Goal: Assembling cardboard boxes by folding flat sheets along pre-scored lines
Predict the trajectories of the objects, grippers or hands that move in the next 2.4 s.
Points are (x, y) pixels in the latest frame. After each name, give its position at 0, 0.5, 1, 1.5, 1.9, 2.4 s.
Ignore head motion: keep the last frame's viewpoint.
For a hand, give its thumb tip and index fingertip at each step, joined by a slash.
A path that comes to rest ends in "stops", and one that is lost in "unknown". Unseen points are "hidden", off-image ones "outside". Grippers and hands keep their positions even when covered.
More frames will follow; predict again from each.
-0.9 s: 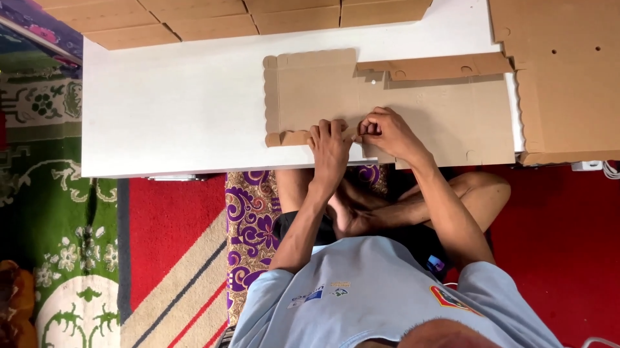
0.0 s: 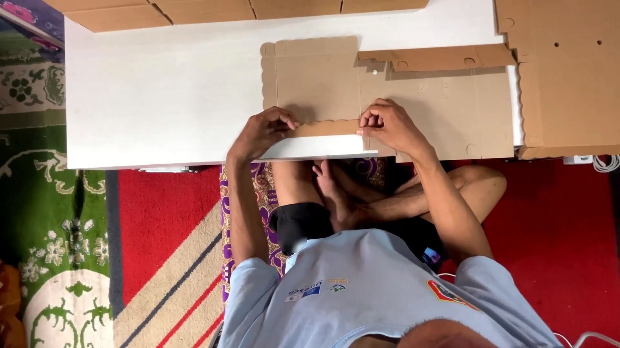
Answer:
left hand: (285, 138)/(294, 127) (335, 128)/(337, 118) (343, 131)/(326, 110) (288, 134)/(272, 127) (297, 127)/(281, 106) (353, 130)/(342, 117)

